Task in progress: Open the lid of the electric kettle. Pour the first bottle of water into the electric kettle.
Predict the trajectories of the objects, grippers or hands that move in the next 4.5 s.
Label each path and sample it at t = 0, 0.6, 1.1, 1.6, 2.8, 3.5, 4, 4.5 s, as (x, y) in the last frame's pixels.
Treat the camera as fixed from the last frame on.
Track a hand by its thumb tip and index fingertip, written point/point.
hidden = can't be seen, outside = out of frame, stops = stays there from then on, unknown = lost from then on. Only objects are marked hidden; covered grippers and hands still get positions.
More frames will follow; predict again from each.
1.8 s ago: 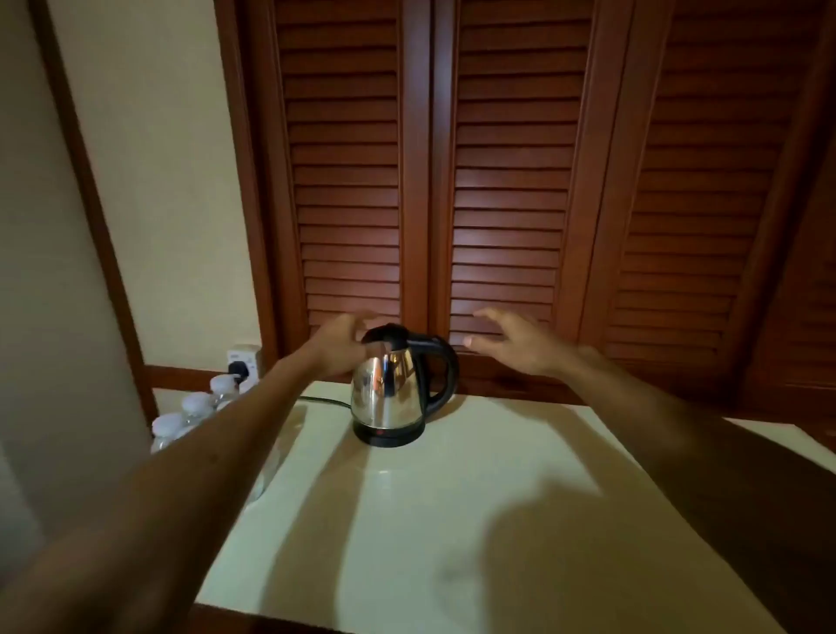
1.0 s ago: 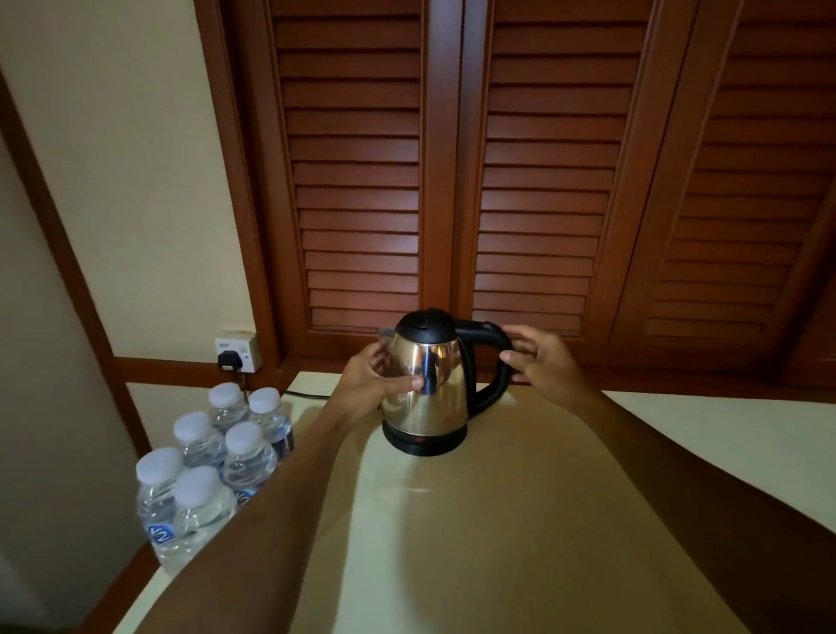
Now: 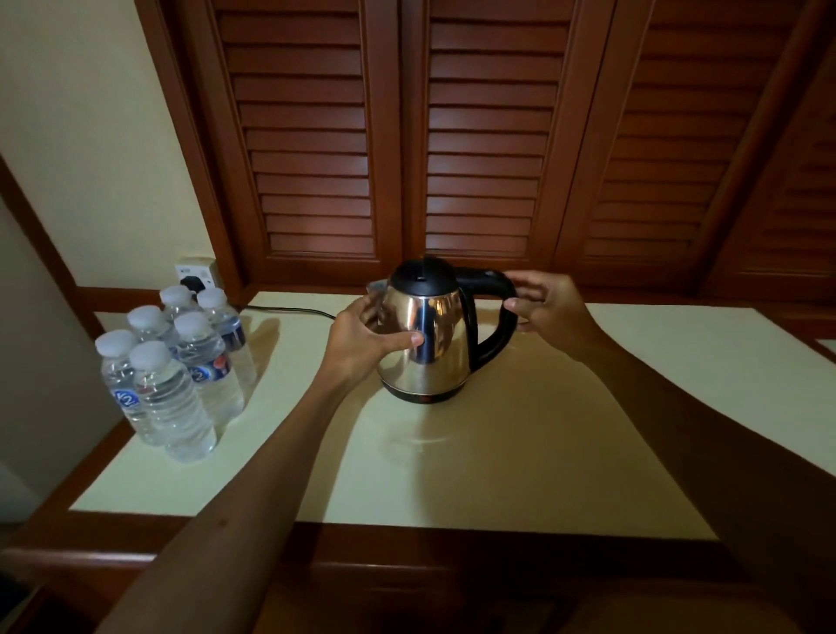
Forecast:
clear unlabelled water bottle: (174, 404) (174, 404) (174, 404) (174, 404) (174, 404) (213, 404) (367, 397) (387, 387)
white bottle cap: (149, 354) (149, 354) (149, 354) (149, 354) (149, 354) (199, 354) (368, 343) (389, 338)
left hand: (419, 342)/(392, 296) (390, 324)/(391, 310) (417, 353)/(398, 297) (417, 348)/(393, 289) (215, 433)/(200, 408) (222, 446)/(206, 409) (378, 439)/(371, 393) (389, 429)/(394, 389)
right hand: (509, 305)/(502, 276) (437, 255)/(452, 273) (414, 272)/(440, 271) (497, 245)/(476, 256) (267, 387)/(275, 365) (166, 370)/(187, 352) (338, 347)/(362, 353) (377, 343)/(369, 325)

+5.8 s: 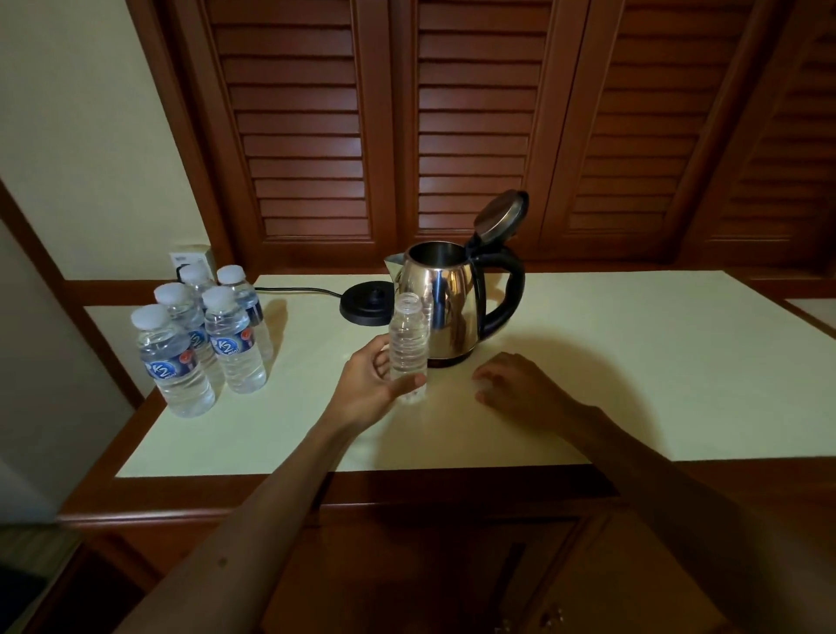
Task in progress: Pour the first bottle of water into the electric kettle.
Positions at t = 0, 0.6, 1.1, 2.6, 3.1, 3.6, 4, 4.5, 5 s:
clear unlabelled water bottle: (409, 348) (390, 286) (376, 270) (365, 253) (367, 249) (368, 245) (370, 240) (370, 233) (374, 230)
left hand: (425, 380)/(409, 340) (403, 314)/(381, 276) (377, 300)/(370, 252) (356, 273)/(372, 223) (354, 271)/(375, 224) (352, 267)/(378, 220) (353, 258)/(379, 214) (352, 255)/(383, 207) (352, 248)/(375, 204)
right hand: (478, 392)/(474, 377) (508, 386)/(512, 354) stops

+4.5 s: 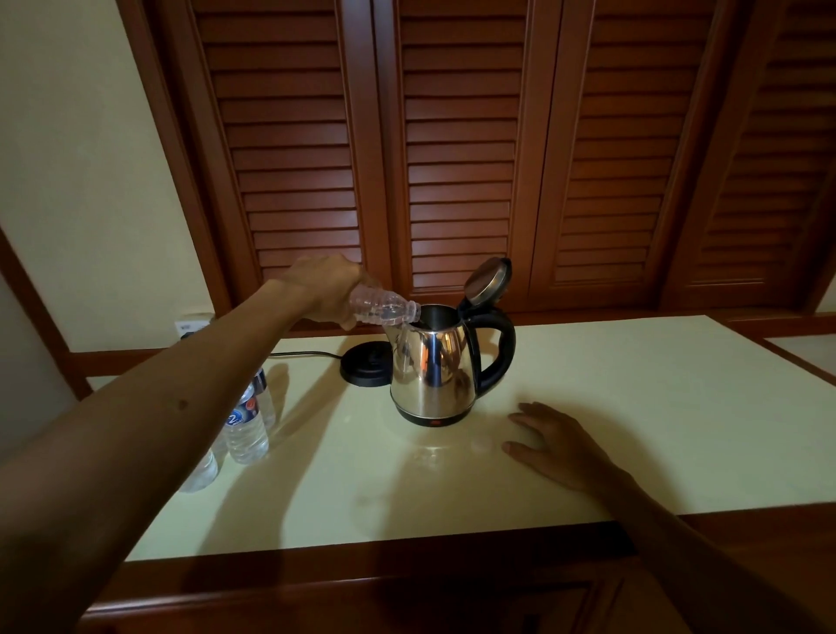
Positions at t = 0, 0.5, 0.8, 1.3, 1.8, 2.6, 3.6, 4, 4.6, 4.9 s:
clear unlabelled water bottle: (368, 303) (372, 300) (376, 293) (386, 290) (377, 338) (405, 410) (410, 413) stops
white bottle cap: (479, 446) (479, 446) (479, 446) (479, 446) (479, 446) (450, 375) (407, 370) stops
left hand: (352, 324)/(380, 278) (352, 318)/(372, 276) (353, 301)/(374, 273) (380, 281)/(416, 263) (378, 370)/(372, 325) (421, 450)/(410, 404) (423, 453)/(413, 404) (423, 455)/(413, 404) (427, 453)/(414, 404) (423, 479)/(396, 420)
right hand: (505, 444)/(511, 413) (505, 445)/(511, 414) (505, 445)/(511, 412) (504, 444)/(511, 413) (505, 446)/(511, 416) (449, 375)/(441, 369) (399, 379)/(395, 364) (400, 380)/(401, 371) (393, 376)/(408, 375) (410, 442)/(417, 414)

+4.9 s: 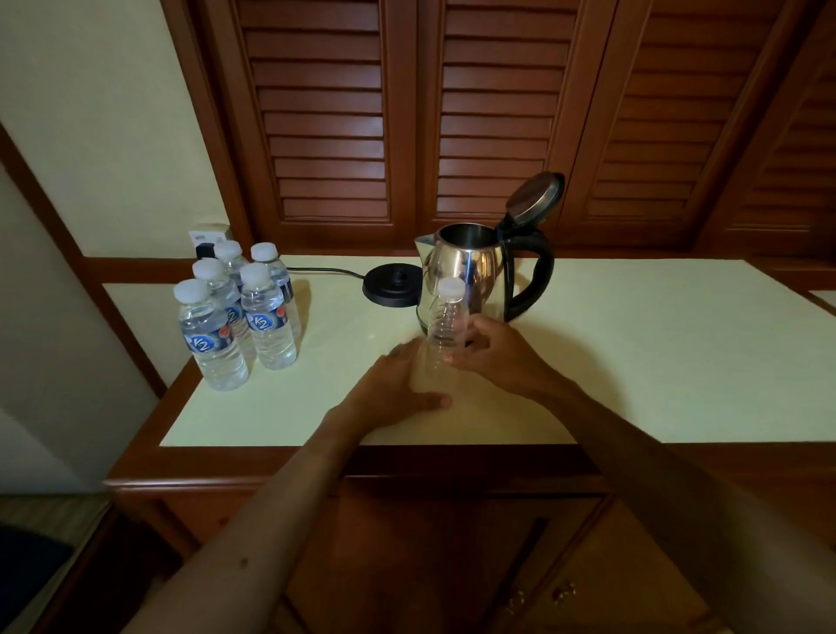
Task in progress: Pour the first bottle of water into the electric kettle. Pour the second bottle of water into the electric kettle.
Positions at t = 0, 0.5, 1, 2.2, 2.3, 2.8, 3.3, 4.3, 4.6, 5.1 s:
clear unlabelled water bottle: (447, 331) (587, 317) (823, 298) (785, 247) stops
water bottle with blue label: (212, 337) (212, 337) (212, 337) (212, 337) (212, 337) (212, 337) (212, 337) (209, 336) (265, 367) (430, 347)
white bottle cap: (451, 288) (603, 275) outside (810, 215) stops
white bottle cap: (191, 290) (191, 290) (191, 290) (191, 290) (191, 290) (191, 290) (191, 290) (190, 292) (251, 319) (434, 302)
left hand: (452, 394)/(424, 339) (538, 379)/(516, 329) (733, 340)/(704, 309) (752, 316)/(708, 289) (752, 315)/(706, 292) (709, 342)/(678, 315) (487, 420)/(479, 395) (243, 362)/(204, 352) (295, 398)/(258, 376) (442, 388)/(422, 349)
right hand: (442, 358)/(448, 333) (567, 340)/(584, 324) (800, 315)/(812, 303) (768, 281)/(792, 266) (777, 287)/(797, 275) (721, 326)/(719, 316) (533, 388)/(534, 373) (454, 393)/(463, 373) (454, 395)/(462, 374) (480, 357)/(478, 343)

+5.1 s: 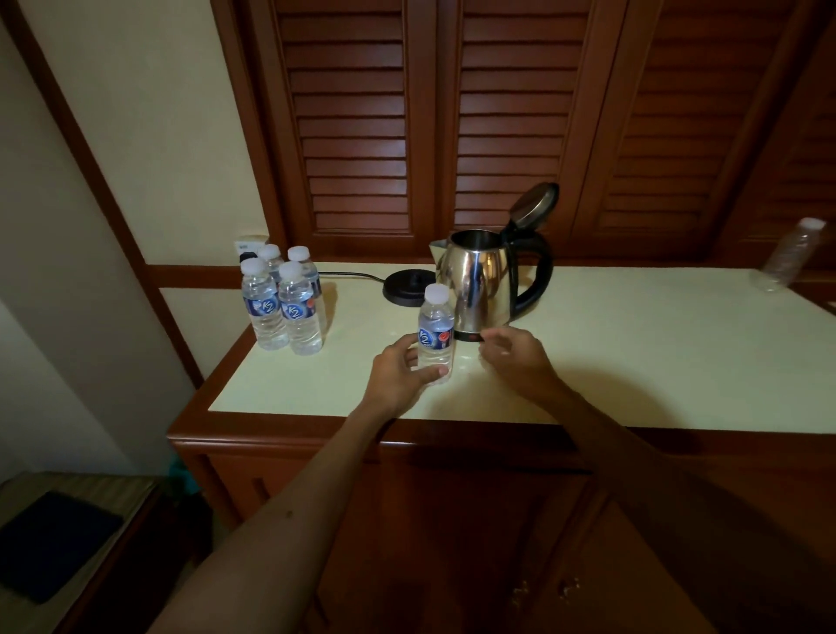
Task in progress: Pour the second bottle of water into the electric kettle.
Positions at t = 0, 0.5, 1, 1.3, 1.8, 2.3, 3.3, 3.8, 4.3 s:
water bottle with blue label: (436, 335) (455, 331) (456, 329) (456, 329) (454, 328) (453, 328) (450, 330) (441, 325) (426, 261)
white bottle cap: (438, 293) (456, 287) (456, 289) (456, 286) (455, 285) (456, 287) hidden hidden hidden
left hand: (446, 371)/(430, 338) (463, 370)/(447, 337) (462, 368)/(456, 336) (463, 365)/(458, 334) (462, 364)/(456, 332) (460, 363)/(453, 336) (460, 364)/(440, 329) (455, 358)/(440, 333) (422, 295)/(405, 281)
right hand: (481, 345)/(481, 334) (442, 292)/(459, 293) (459, 291)/(442, 279) (446, 291)/(466, 294) (441, 291)/(461, 293) (456, 292)/(434, 276) (500, 366)/(502, 348) (536, 369)/(534, 349) (534, 369)/(533, 349)

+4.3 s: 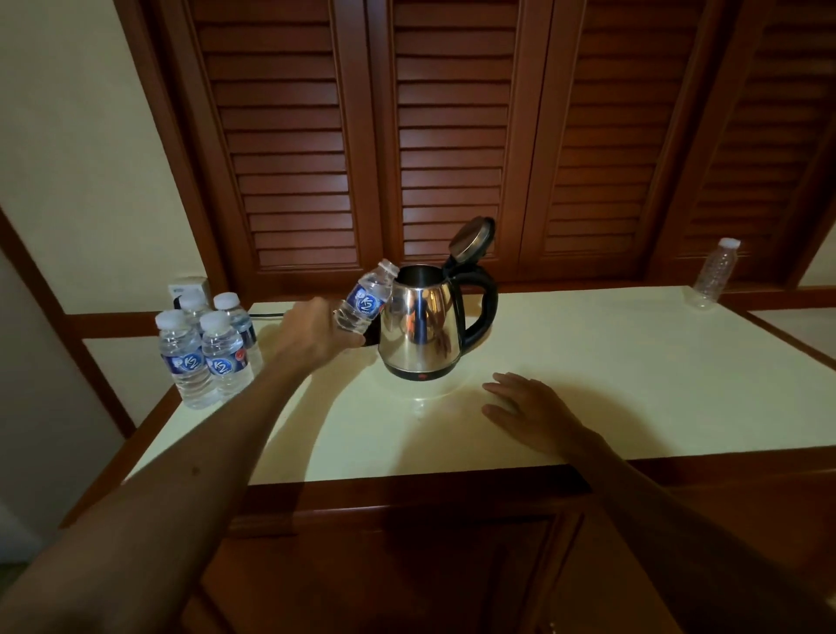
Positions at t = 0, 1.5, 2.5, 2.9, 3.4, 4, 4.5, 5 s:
water bottle with blue label: (364, 303) (358, 272) (361, 260) (364, 249) (367, 243) (369, 244) (390, 329) (384, 366)
left hand: (362, 339)/(344, 325) (338, 297)/(338, 250) (332, 278)/(343, 234) (338, 258)/(353, 218) (339, 248)/(363, 209) (343, 243)/(370, 206) (389, 370)/(374, 338) (401, 409)/(381, 374)

